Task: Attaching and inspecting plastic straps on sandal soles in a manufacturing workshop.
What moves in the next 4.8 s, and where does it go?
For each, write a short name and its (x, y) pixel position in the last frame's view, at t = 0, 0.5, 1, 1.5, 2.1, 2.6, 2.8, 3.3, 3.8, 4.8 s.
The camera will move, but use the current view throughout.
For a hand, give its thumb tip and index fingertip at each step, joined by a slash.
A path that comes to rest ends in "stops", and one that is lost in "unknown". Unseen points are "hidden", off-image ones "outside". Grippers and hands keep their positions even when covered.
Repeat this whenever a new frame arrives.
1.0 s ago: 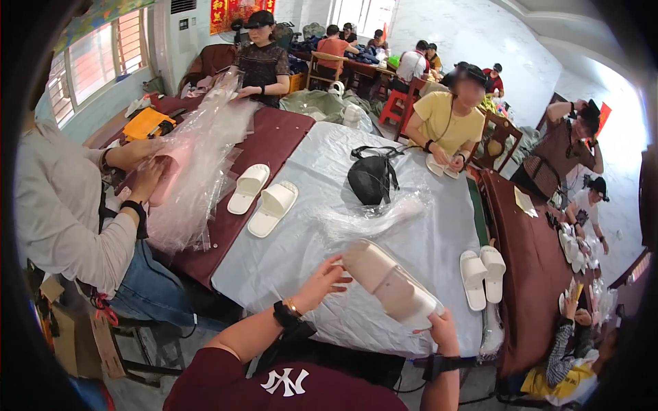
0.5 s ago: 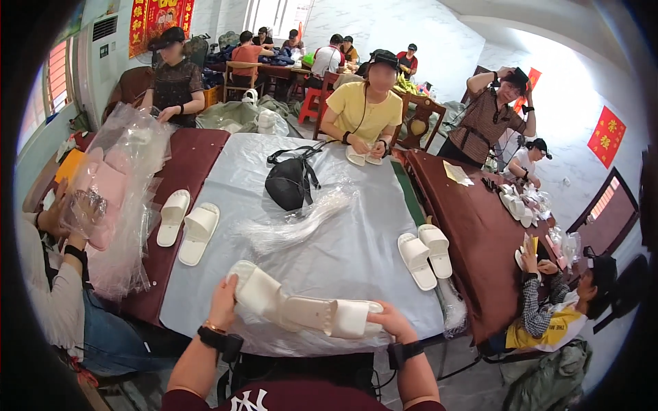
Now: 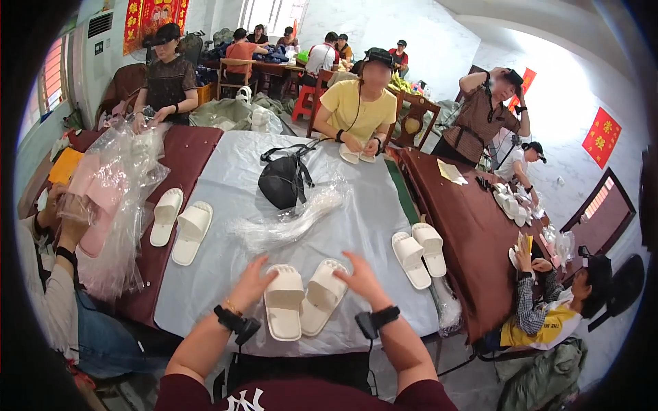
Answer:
white slide sandal: (323, 297) (319, 301) (319, 301) (320, 300) (322, 308) (317, 302) (313, 311) stops
thin clear plastic tie: hidden hidden hidden hidden hidden hidden hidden hidden (282, 247) (350, 290)
left hand: (274, 275)/(264, 260) (282, 308)/(276, 285) (283, 310)/(277, 286) (288, 312)/(279, 287) (263, 252)/(264, 247) (262, 243)/(260, 243) (262, 249)/(260, 250) (269, 248)/(267, 249) (277, 245)/(278, 235) (269, 252)/(279, 235)
right hand: (335, 273)/(344, 252) (363, 240)/(388, 205) (351, 266)/(355, 234) (342, 297)/(338, 274) (345, 309)/(345, 286) (341, 290)/(338, 273) (326, 291)/(323, 275) (299, 271)/(294, 255) (290, 252)/(287, 251) (362, 292)/(356, 290)

